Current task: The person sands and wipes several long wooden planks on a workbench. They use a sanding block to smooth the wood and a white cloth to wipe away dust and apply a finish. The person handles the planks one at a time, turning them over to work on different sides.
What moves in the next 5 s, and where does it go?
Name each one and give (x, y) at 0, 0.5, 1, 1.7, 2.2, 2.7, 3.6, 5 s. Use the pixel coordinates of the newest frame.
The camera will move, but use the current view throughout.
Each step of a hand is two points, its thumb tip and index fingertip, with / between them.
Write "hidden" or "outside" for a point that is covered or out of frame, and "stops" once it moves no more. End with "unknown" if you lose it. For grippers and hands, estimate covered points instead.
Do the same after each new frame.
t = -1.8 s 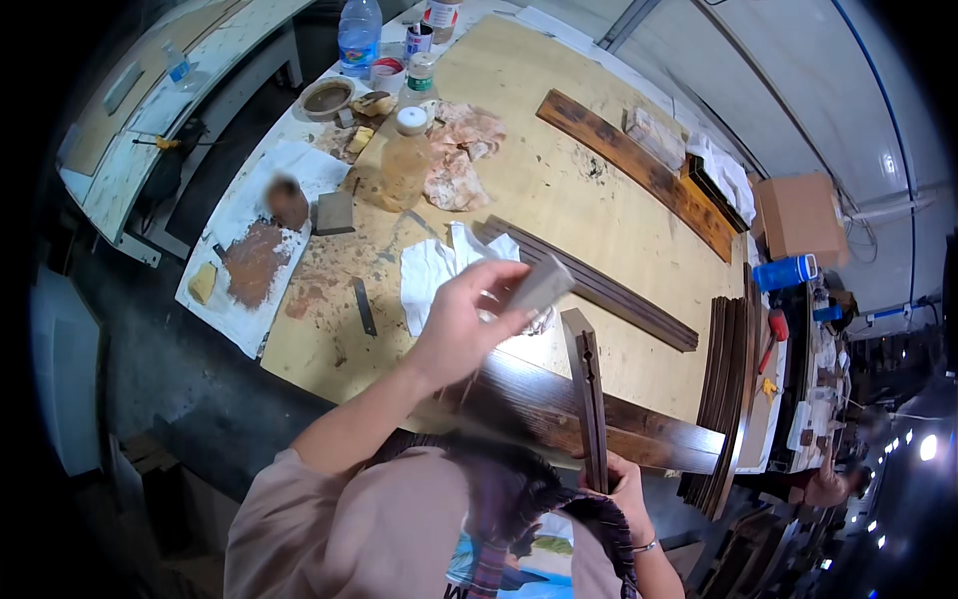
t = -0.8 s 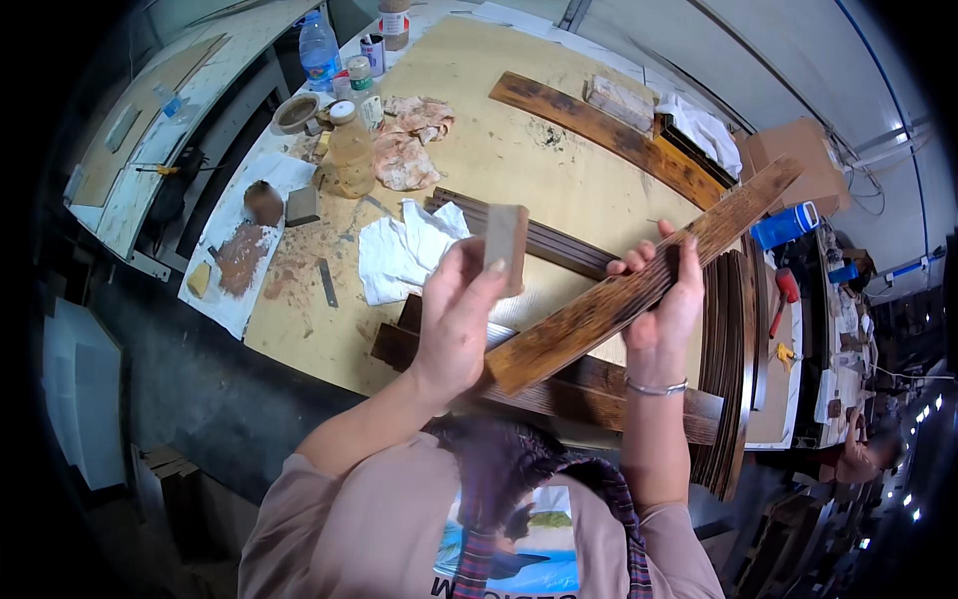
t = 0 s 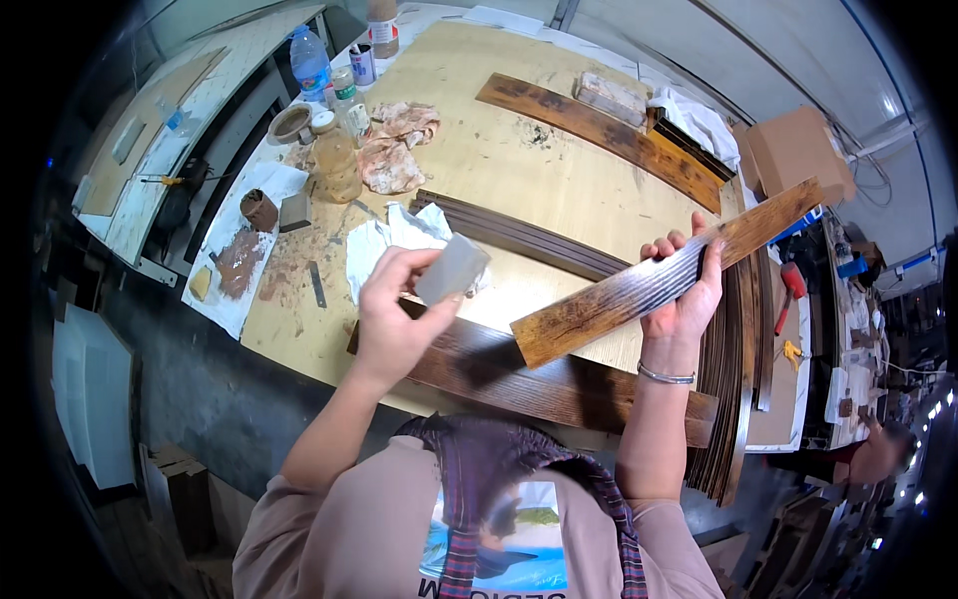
grey sanding block: (451, 271) (429, 271) (448, 275) (464, 290) (271, 280) (267, 293) stops
narrow stained wooden plank: (674, 276) (690, 295) (700, 294) (681, 283) (662, 281) (636, 277) (545, 374) (511, 364)
left hand: (450, 295)/(443, 260) (418, 291)/(423, 255) (442, 297)/(445, 262) (462, 317)/(458, 279) (279, 291)/(262, 280) (448, 322)/(453, 284) (431, 374)/(434, 318) (380, 286)/(376, 271)
right hand: (719, 239)/(696, 214) (724, 253)/(717, 237) (751, 248)/(730, 230) (750, 251)/(712, 238) (728, 239)/(700, 225) (695, 245)/(678, 201) (594, 426)/(568, 435) (561, 361)/(563, 313)

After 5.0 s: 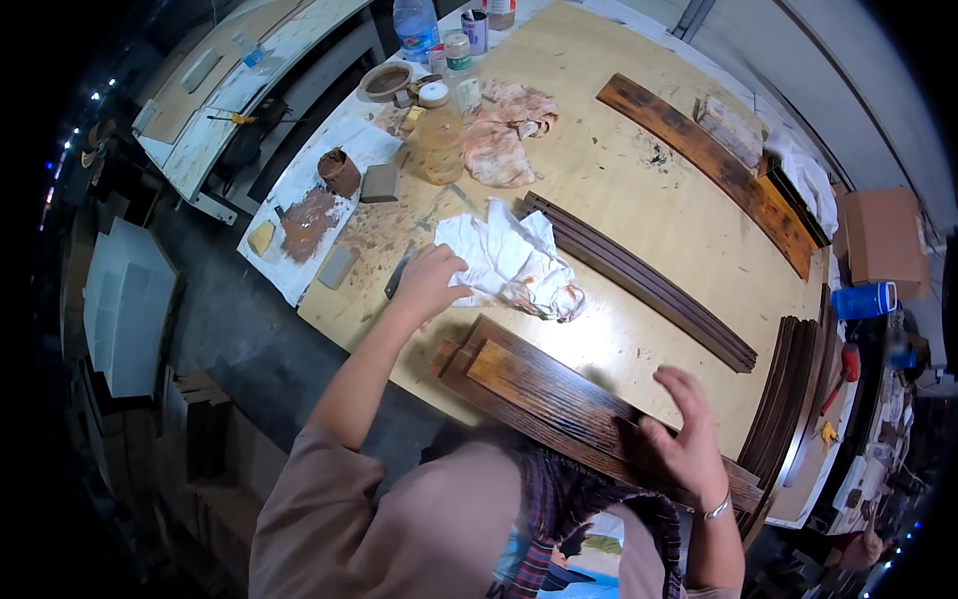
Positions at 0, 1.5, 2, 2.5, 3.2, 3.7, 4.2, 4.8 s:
narrow stained wooden plank: (606, 424) (606, 424) (606, 424) (606, 424) (606, 424) (606, 424) (606, 424) (624, 432)
white cloth: (504, 259) (480, 255) (439, 240) (460, 233) (449, 237) (449, 255) (391, 282) (437, 373)
white-capped bottle of amber liquid: (439, 136) (439, 136) (433, 148) (531, 134) (514, 131) (453, 139) stops
left hand: (465, 285)/(464, 268) (452, 229)/(463, 216) (411, 223)/(418, 206) (440, 223)/(442, 188) (433, 224)/(437, 188) (435, 252)/(431, 210) (366, 289)/(358, 249) (509, 406)/(536, 386)
right hand: (642, 424)/(659, 376) (519, 163)/(519, 167) (423, 148)/(430, 134) (477, 176)/(481, 163) (463, 175)/(469, 165) (445, 120)/(455, 113) (603, 328)/(614, 268) (621, 451)/(662, 400)

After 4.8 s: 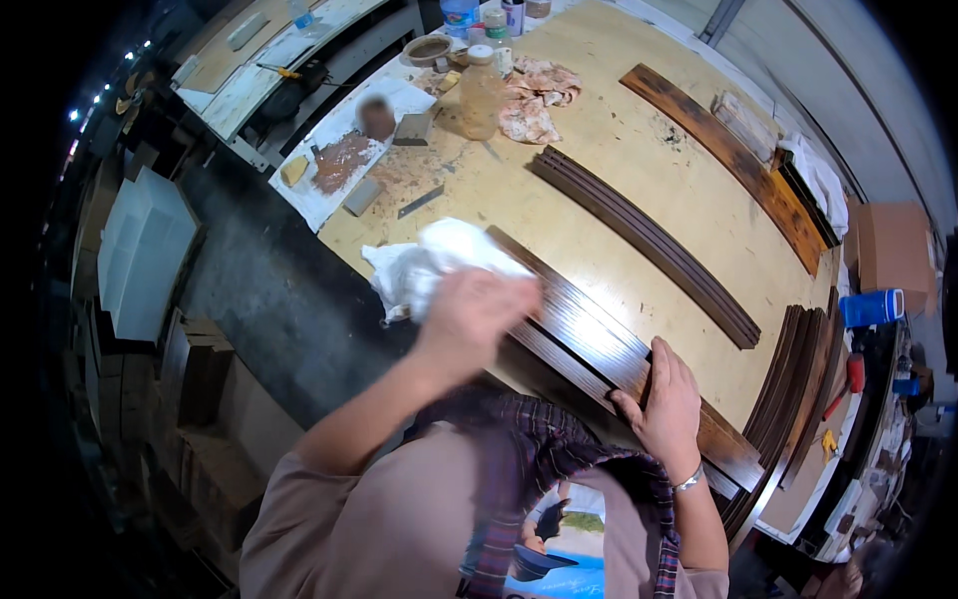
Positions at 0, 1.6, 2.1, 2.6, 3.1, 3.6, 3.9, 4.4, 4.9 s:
white cloth: (442, 267) (559, 337) (559, 337) (559, 337) (559, 337) (559, 337) (559, 337) (552, 323) (494, 299)
left hand: (507, 316)/(535, 295) (657, 474)/(672, 426) (650, 463)/(671, 419) (647, 463)/(673, 423) (641, 462)/(674, 427) (643, 430)/(676, 398) (588, 349)/(614, 305) (550, 345)/(596, 317) (492, 319)/(520, 300)
right hand: (617, 395)/(661, 341) (619, 362)/(603, 321) (627, 369)/(609, 321) (630, 370)/(615, 324) (629, 370)/(613, 320) (653, 380)/(637, 337) (627, 358)/(611, 324) (612, 397)/(653, 339) (613, 390)/(656, 337)

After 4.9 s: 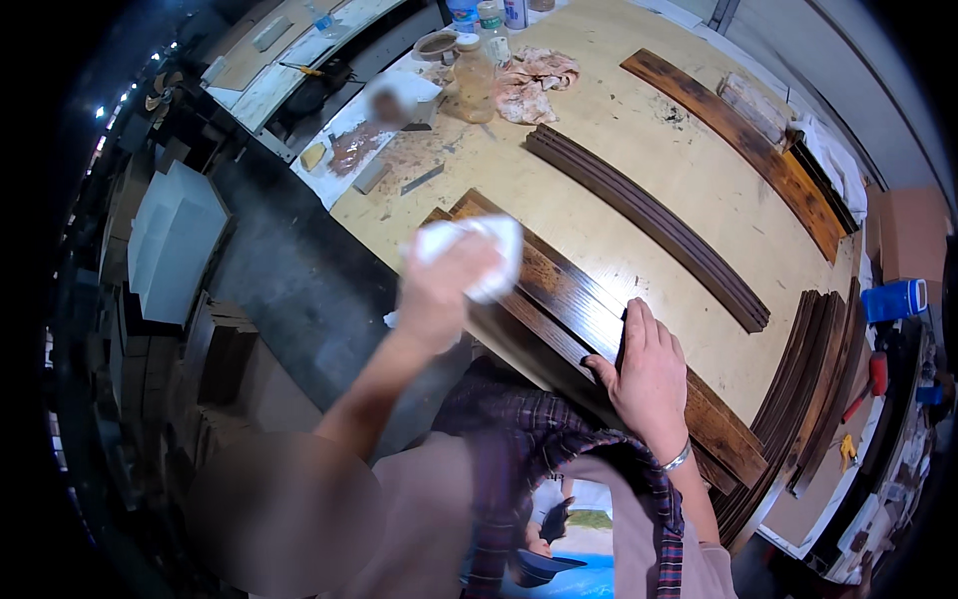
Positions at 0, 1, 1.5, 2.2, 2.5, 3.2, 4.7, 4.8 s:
narrow stained wooden plank: (653, 223) (653, 223) (647, 221) (632, 212) (604, 218) (617, 209) (606, 219) (610, 218)
white cloth: (472, 259) (394, 259) (379, 250) (447, 230) (408, 240) (448, 227) (450, 226) (431, 229)
left hand: (466, 275)/(494, 258) (364, 239)/(376, 203) (346, 240)/(358, 206) (408, 235)/(432, 206) (381, 223)/(392, 191) (376, 194)/(365, 176) (433, 232)/(441, 212) (422, 221)/(426, 204)
right hand: (594, 358)/(639, 302) (597, 366)/(632, 309) (675, 258)/(679, 246) (662, 272)/(684, 268) (649, 371)/(677, 334) (639, 364)/(668, 332) (635, 371)/(666, 341) (634, 368)/(668, 342)

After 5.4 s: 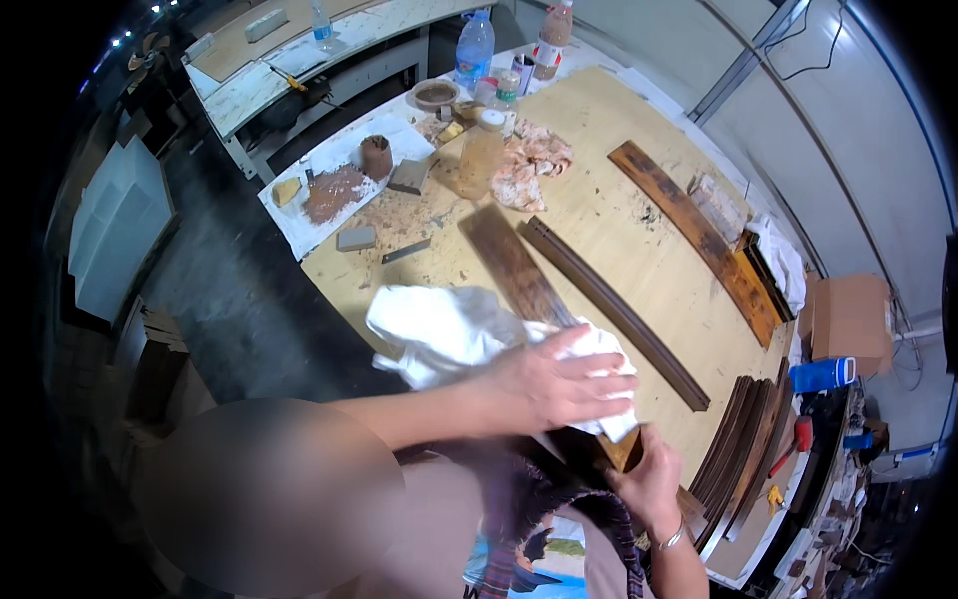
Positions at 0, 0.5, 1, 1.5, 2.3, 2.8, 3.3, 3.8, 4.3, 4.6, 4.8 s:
narrow stained wooden plank: (551, 326) (587, 369) (790, 419) (793, 453) (719, 392) (697, 367) (690, 338) (745, 367) (640, 406) (655, 390) (622, 426)
white cloth: (494, 347) (535, 307) (668, 300) (574, 412) (583, 391) (564, 367) (567, 344) (513, 341) (633, 214) (617, 334) (608, 238)
left hand: (586, 405)/(625, 404) (560, 348)/(608, 331) (678, 312)/(702, 288) (546, 434)/(584, 407) (614, 424)/(628, 405) (590, 383)/(603, 374) (576, 364)/(590, 350) (522, 342)/(548, 329) (637, 201)/(657, 192) (628, 379)/(660, 369) (600, 231)/(629, 211)
right hand: (604, 469)/(632, 442) (598, 495)/(632, 473) (763, 441)/(758, 416) (822, 457)/(838, 424) (729, 392)/(740, 344) (707, 364)/(713, 316) (711, 327)/(700, 291) (801, 332)/(760, 303) (682, 399)/(611, 426) (661, 445)/(618, 451) (635, 487)/(597, 488)

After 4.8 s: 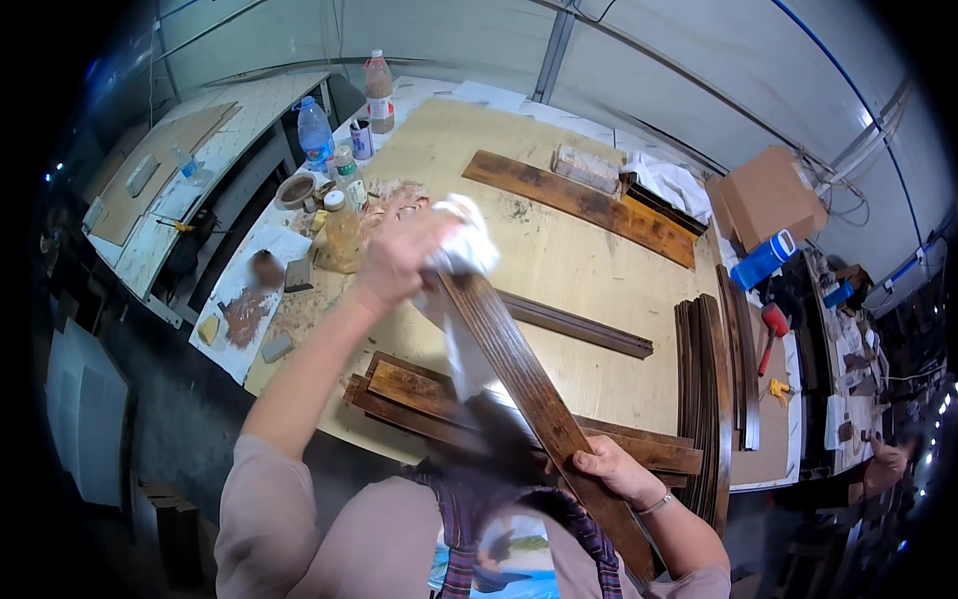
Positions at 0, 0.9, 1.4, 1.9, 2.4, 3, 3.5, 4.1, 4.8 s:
narrow stained wooden plank: (542, 407) (541, 426) (541, 428) (539, 431) (531, 424) (527, 439) (528, 464) (655, 340) (684, 319)
white cloth: (461, 255) (483, 274) (480, 271) (480, 274) (504, 342) (477, 319) (485, 338) (651, 320) (511, 377)
left hand: (445, 254)/(458, 226) (488, 320)/(485, 252) (497, 337)/(494, 277) (494, 337)/(492, 294) (494, 346)/(522, 332) (477, 363)/(484, 315) (462, 364)/(483, 335) (622, 377)/(643, 324) (539, 420)/(520, 411)
right hand: (576, 455)/(554, 469) (553, 471)/(542, 469) (552, 473)/(546, 474) (549, 474)/(547, 477) (548, 483)/(543, 480) (541, 488)/(538, 483) (529, 487)/(534, 489) (736, 268)/(696, 266) (742, 299)/(707, 281)

